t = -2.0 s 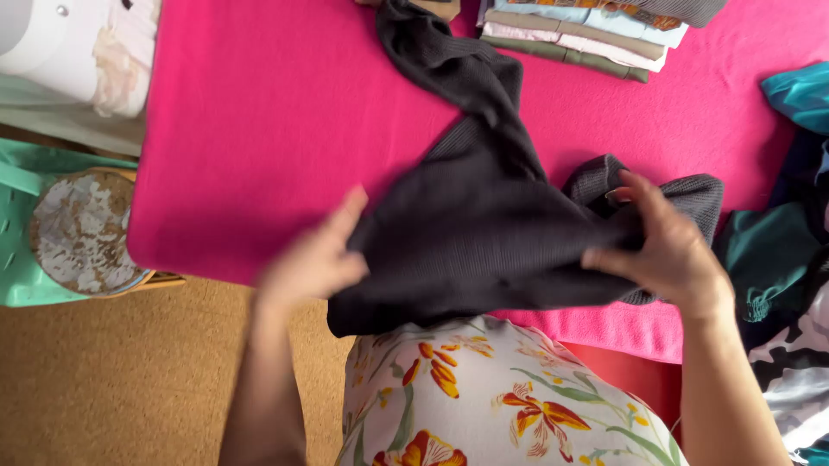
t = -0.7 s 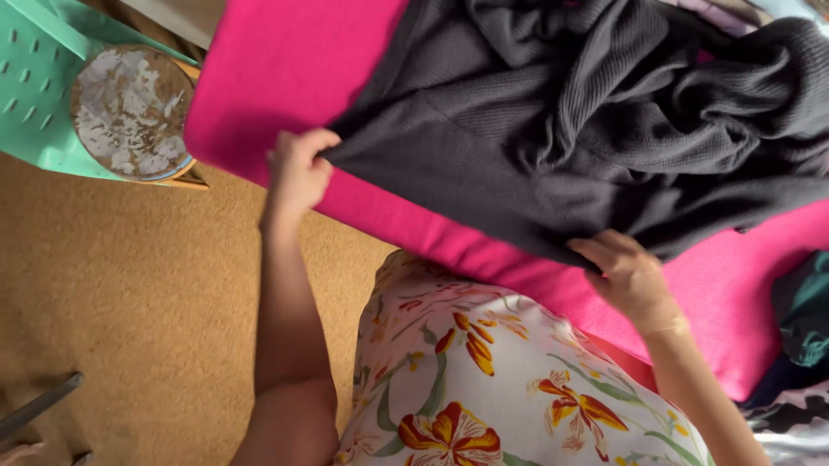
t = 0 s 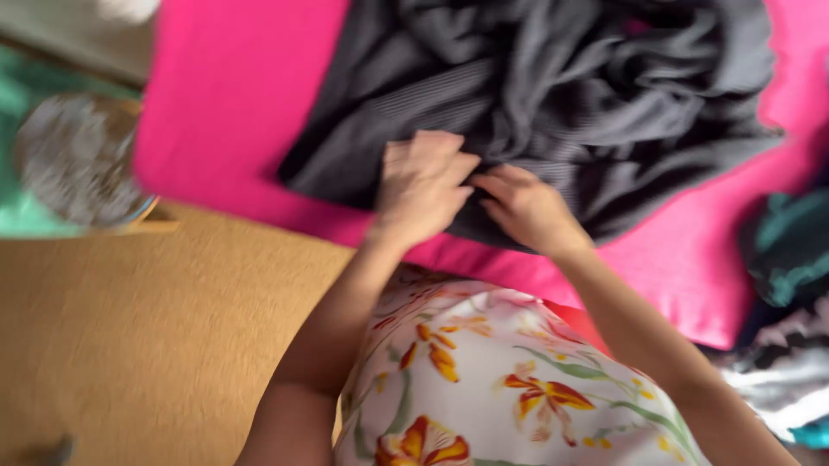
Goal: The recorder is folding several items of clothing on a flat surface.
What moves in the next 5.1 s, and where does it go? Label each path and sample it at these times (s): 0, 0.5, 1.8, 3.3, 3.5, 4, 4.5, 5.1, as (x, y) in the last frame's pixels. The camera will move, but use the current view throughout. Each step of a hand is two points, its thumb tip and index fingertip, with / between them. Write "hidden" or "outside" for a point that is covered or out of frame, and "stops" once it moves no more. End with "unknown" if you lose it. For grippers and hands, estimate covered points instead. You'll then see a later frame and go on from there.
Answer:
dark gray knit sweater: (531, 110) (503, 130) (516, 120) (585, 183) (598, 186) (581, 169) (549, 164) (619, 166)
left hand: (459, 188)/(466, 160) (608, 197)/(631, 161) (683, 114)/(706, 115) (737, 161)/(748, 137) (755, 167)/(766, 155) (758, 347)/(767, 285) (701, 205)/(705, 163) (743, 270)/(732, 261)
right hand: (485, 201)/(476, 183) (729, 154)/(743, 125) outside (745, 312)/(743, 290) (782, 332)/(783, 313) (802, 304)/outside (743, 298)/(784, 253) (817, 294)/outside

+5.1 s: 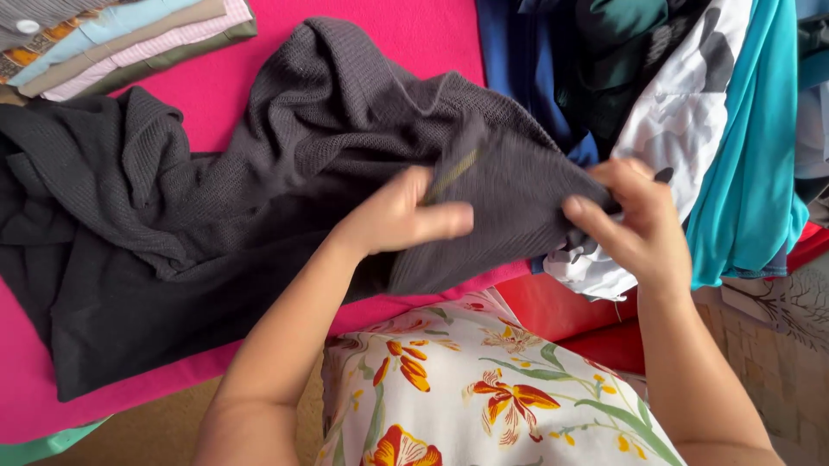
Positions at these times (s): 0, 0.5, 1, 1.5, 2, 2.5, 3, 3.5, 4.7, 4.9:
dark gray knit sweater: (291, 207) (271, 197) (269, 203) (266, 239) (257, 210) (336, 174) (361, 177) (323, 171) (307, 165) (354, 165)
left hand: (465, 237)/(470, 223) (454, 97)/(474, 71) (498, 69)/(478, 33) (503, 139)/(478, 107) (318, 283)/(304, 264) (322, 166)/(303, 164) (177, 262)/(144, 264) (149, 291)/(130, 299) (259, 209)/(234, 189) (330, 164)/(319, 152)
right hand: (567, 209)/(576, 193) (555, 195)/(560, 181) (566, 171)/(581, 166) (562, 180)/(583, 174) (497, 181)/(495, 146) (493, 150)/(499, 98) (285, 180)/(291, 133) (264, 115)/(282, 88) (395, 229)/(371, 215) (434, 220)/(419, 210)

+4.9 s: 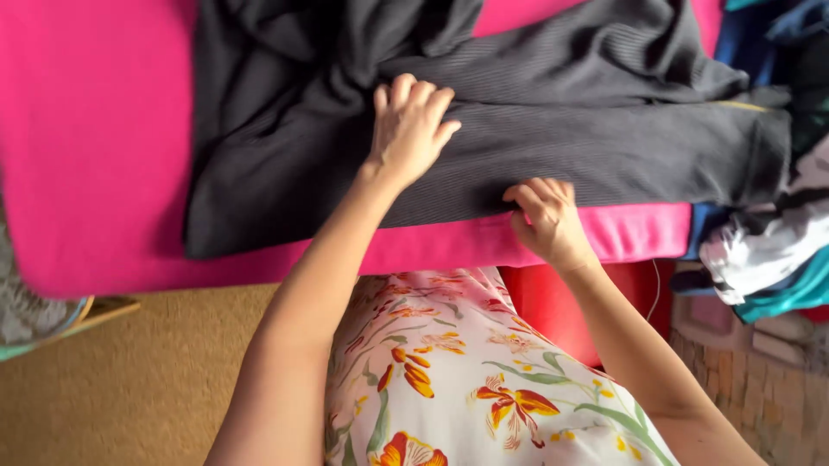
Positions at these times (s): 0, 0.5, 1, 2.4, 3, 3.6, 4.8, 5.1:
dark gray knit sweater: (473, 129) (469, 133) (501, 142) (478, 141) (482, 129) (506, 116) (523, 137) (528, 123)
left hand: (452, 119)/(448, 101) (581, 158)/(582, 137) (741, 164)/(730, 131) (406, 152)/(420, 146) (408, 156)/(420, 131) (404, 157)/(422, 148) (374, 213)/(376, 200) (503, 198)/(505, 155)
right hand: (517, 214)/(511, 199) (628, 219)/(630, 209) (731, 197)/(784, 176) outside (516, 140)/(534, 87) (716, 165)/(721, 153) (664, 219)/(679, 181) (528, 186)/(550, 138)

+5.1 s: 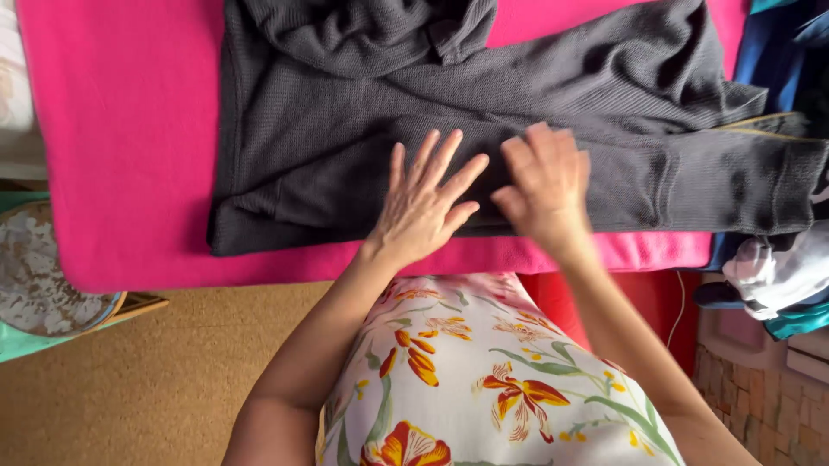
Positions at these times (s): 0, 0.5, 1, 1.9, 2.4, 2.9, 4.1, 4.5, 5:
dark gray knit sweater: (486, 129) (461, 144) (434, 143) (477, 168) (498, 171) (501, 174) (446, 149) (435, 183) (400, 201)
left hand: (466, 200)/(463, 159) (477, 99)/(489, 71) outside outside outside (643, 13)/(624, 9) (332, 53)/(334, 39) (366, 41)/(368, 44) (238, 185)/(219, 171)
right hand: (502, 193)/(513, 143) (683, 67)/(704, 58) (731, 42)/(766, 18) (668, 174)/(696, 148) (709, 175)/(725, 171) (716, 163)/(752, 135) outside (765, 65)/(763, 56) (450, 144)/(434, 124)

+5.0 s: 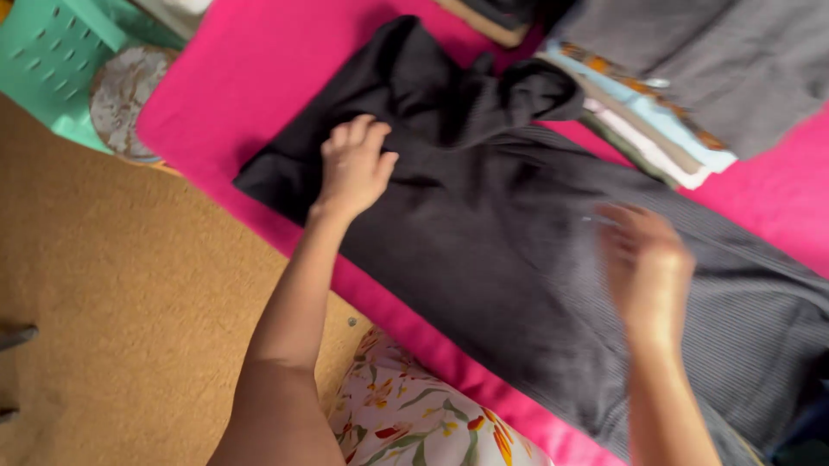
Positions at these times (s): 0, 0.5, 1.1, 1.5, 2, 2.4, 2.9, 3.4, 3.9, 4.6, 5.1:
dark gray knit sweater: (518, 246) (477, 255) (532, 292) (546, 274) (557, 285) (536, 289) (507, 300) (531, 263) (518, 253) (588, 292) (579, 246)
left hand: (393, 150)/(388, 129) (378, 103)/(441, 127) (421, 120)/(426, 119) (415, 123)/(427, 114) (398, 49)/(410, 61) (444, 144)/(418, 84) (659, 249)/(617, 243) (672, 349)/(699, 363) (708, 314)/(730, 288) (760, 277)/(787, 249) (763, 320)/(802, 335)
right hand: (608, 229)/(608, 207) (494, 248)/(472, 224) (587, 253)/(572, 228) (586, 305)/(594, 277) (582, 222)/(591, 202) (592, 273)/(593, 249) (764, 323)/(763, 314) outside (811, 314)/(811, 318) outside (682, 464)/(693, 443)

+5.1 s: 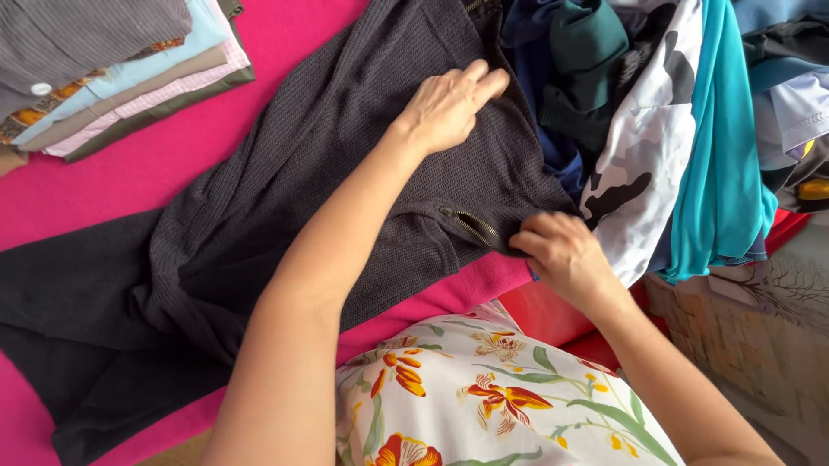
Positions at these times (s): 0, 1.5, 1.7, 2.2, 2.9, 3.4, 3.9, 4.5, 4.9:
dark gray knit sweater: (291, 227) (385, 227) (377, 214) (362, 204) (331, 219) (323, 238) (303, 219) (230, 249) (214, 238)
left hand: (467, 99)/(496, 78) (433, 112)/(415, 53) (450, 43)/(448, 25) (410, 57)/(398, 36) (518, 169)/(521, 131) (448, 264)/(449, 259) (344, 253)/(313, 213) (315, 281)/(325, 244) (283, 289)/(290, 248)
right hand: (530, 260)/(516, 242) (570, 157)/(561, 135) (569, 161)/(564, 135) (570, 204)/(578, 192) (622, 169)/(608, 178) (568, 241)/(574, 222) (507, 257)/(523, 221) (527, 200)/(517, 187) (498, 183)/(478, 145)

